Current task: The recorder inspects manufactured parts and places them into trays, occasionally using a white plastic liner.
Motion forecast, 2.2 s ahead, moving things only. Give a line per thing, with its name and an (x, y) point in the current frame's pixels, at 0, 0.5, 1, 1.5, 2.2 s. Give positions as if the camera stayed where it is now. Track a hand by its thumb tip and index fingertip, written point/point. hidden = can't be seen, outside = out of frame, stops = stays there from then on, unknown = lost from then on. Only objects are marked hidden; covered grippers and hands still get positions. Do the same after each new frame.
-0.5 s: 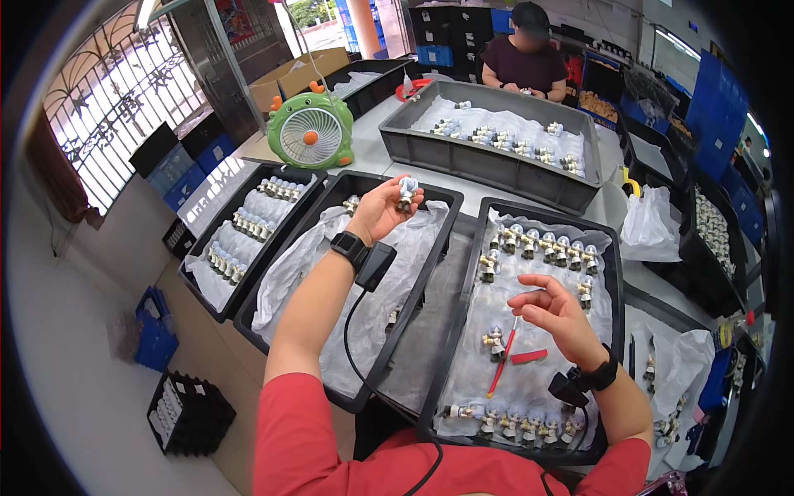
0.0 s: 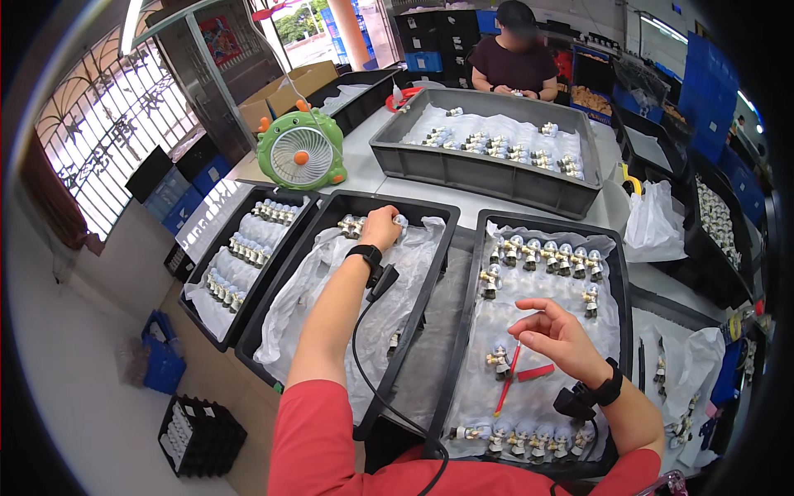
small white and gold figurine: (589, 301) (589, 301) (571, 288) (504, 345) (501, 337)
left hand: (400, 227)/(397, 215) (400, 224)/(393, 206) (506, 307)/(520, 284) (493, 323)/(509, 319) (498, 334)/(498, 313)
right hand: (526, 337)/(520, 307) (578, 277)/(574, 256) (572, 301)/(572, 275) (507, 372)/(508, 312) (505, 369)/(502, 312)

